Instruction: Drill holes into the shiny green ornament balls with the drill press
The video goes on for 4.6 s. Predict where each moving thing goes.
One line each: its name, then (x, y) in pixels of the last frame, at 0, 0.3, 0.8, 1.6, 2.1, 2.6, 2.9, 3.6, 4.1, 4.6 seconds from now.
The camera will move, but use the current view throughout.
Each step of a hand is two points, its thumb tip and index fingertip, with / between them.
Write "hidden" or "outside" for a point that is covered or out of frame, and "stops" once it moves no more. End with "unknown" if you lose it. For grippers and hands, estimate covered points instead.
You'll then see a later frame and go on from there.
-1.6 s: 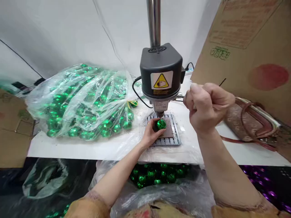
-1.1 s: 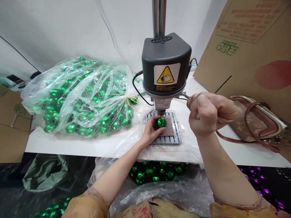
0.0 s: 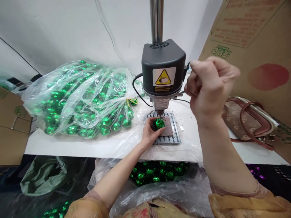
drill press feed lever: (185, 91) (185, 92) (183, 89) (185, 88) (186, 91) (190, 93) (190, 93) (189, 91) (184, 95) (183, 99)
shiny green ornament ball: (159, 124) (158, 173) hidden hidden hidden hidden hidden hidden hidden hidden
shiny green ornament ball: (134, 102) (134, 102) (135, 104) (136, 108) (150, 120) (158, 121) stops
left hand: (165, 127)/(157, 119) (160, 178)/(162, 165) (137, 117)/(140, 116) (135, 103)/(135, 104) (151, 119)/(146, 114) (158, 123)/(153, 114) (162, 126)/(157, 115) (164, 127)/(159, 117) stops
right hand: (192, 65)/(201, 87) (192, 55)/(205, 76) (192, 60)/(199, 83) (191, 61)/(197, 84) (192, 56)/(200, 84) (197, 55)/(201, 86) (195, 57)/(201, 87) (195, 61)/(201, 90) (192, 95)/(203, 113) (186, 109)/(200, 123)

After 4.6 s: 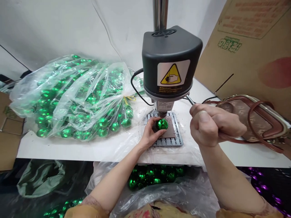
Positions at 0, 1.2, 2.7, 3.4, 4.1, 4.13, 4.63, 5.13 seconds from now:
drill press feed lever: (191, 102) (194, 92) (198, 94) (200, 94) (199, 94) (199, 93) (197, 96) (194, 99)
shiny green ornament ball: hidden hidden (136, 107) (155, 121) (162, 124) stops
left hand: (166, 130)/(160, 120) (112, 114)/(110, 112) (140, 109)/(140, 104) (156, 121)/(152, 115) (166, 129)/(161, 118) stops
right hand: (197, 114)/(212, 130) (207, 55)/(216, 83) (212, 46)/(216, 82) (219, 38)/(218, 81) (223, 34)/(219, 81) (221, 36)/(218, 81) (214, 78)/(220, 109) (208, 104)/(214, 122)

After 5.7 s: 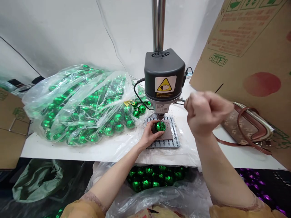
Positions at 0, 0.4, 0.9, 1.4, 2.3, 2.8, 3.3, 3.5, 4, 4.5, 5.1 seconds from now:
shiny green ornament ball: (161, 127) (151, 180) hidden hidden hidden hidden hidden hidden hidden hidden hidden
shiny green ornament ball: (136, 113) (136, 113) (142, 117) (148, 120) (161, 127) stops
left hand: (164, 131)/(159, 121) (158, 189)/(155, 170) (145, 107)/(145, 106) (146, 117)/(146, 113) (164, 132)/(159, 121) (164, 131)/(159, 121) (165, 131)/(159, 122) (165, 132)/(159, 122) (161, 126)/(159, 120) (165, 129)/(161, 121) (164, 130)/(160, 122)
right hand: (190, 95)/(198, 114) (191, 73)/(198, 94) (192, 73)/(199, 94) (192, 74)/(198, 95) (194, 72)/(199, 96) (194, 87)/(203, 109) (193, 94)/(204, 115) (190, 76)/(198, 97) (189, 66)/(199, 85) (190, 66)/(199, 85) (192, 97)/(205, 116)

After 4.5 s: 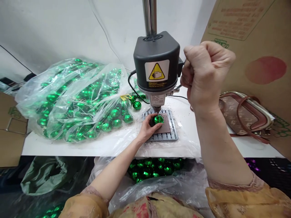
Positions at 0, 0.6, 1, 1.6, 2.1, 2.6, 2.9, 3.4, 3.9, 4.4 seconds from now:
drill press feed lever: (181, 86) (179, 92) (179, 94) (179, 95) (179, 89) stops
shiny green ornament ball: (137, 105) (137, 105) (137, 105) (137, 105) (137, 105) (137, 105) (136, 104) (147, 116) (155, 119) (158, 120)
left hand: (162, 123)/(158, 115) (162, 124)/(157, 116) (162, 124)/(157, 116) (162, 124)/(157, 116) (162, 123)/(157, 115) (154, 170)/(154, 157) (141, 107)/(142, 103) (147, 115)/(145, 110) (158, 123)/(154, 114) (162, 124)/(157, 116)
right hand: (185, 49)/(195, 71) (187, 86)/(202, 106) (186, 97)/(196, 113) (182, 107)/(196, 118) (186, 67)/(196, 91) (187, 56)/(196, 80) (187, 57)/(197, 80) (188, 55)/(196, 80) (190, 51)/(197, 81) (189, 53)/(199, 84)

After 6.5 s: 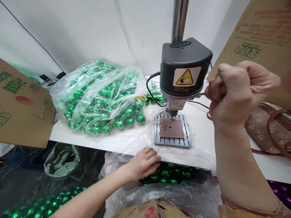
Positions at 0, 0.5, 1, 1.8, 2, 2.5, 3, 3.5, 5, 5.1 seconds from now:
drill press feed lever: (205, 94) (204, 93) (206, 93) (208, 95) (208, 94) (206, 96) (203, 99) (203, 101) (204, 93) (204, 93)
shiny green ornament ball: hidden hidden (158, 119) (170, 124) (172, 124) (172, 124) (172, 124) (172, 124) hidden hidden
left hand: (158, 163)/(160, 160) (152, 104)/(154, 101) (158, 119)/(158, 113) (175, 129)/(171, 119) stops
right hand: (221, 66)/(227, 91) (221, 70)/(226, 94) (220, 68)/(228, 93) (225, 63)/(230, 95) (226, 65)/(227, 95) (223, 82)/(229, 108) (212, 104)/(222, 120) (207, 113)/(220, 126) (220, 75)/(225, 97) (221, 74)/(226, 99)

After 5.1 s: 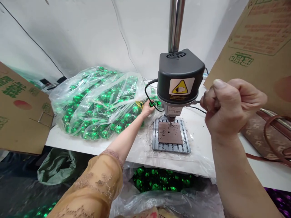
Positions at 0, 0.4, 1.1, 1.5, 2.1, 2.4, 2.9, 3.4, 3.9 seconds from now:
drill press feed lever: (200, 102) (201, 104) (205, 105) (204, 105) (204, 106) (202, 106) (200, 108) (201, 105) (201, 102)
shiny green ornament ball: (151, 105) (149, 120) (165, 126) (168, 128) (170, 129) (170, 130) (170, 130) (170, 129) hidden
left hand: (155, 105)/(154, 103) (152, 119)/(150, 113) (168, 126)/(165, 120) (173, 133)/(168, 122) (175, 135)/(170, 123) (175, 136)/(170, 123) (175, 135)/(170, 124) (175, 135)/(170, 123) (156, 203)/(160, 186)
right hand: (214, 85)/(221, 107) (215, 84)/(221, 109) (219, 84)/(223, 109) (220, 86)/(223, 109) (215, 97)/(223, 119) (213, 106)/(221, 124) (207, 115)/(218, 132) (210, 102)/(218, 123) (214, 81)/(224, 105)

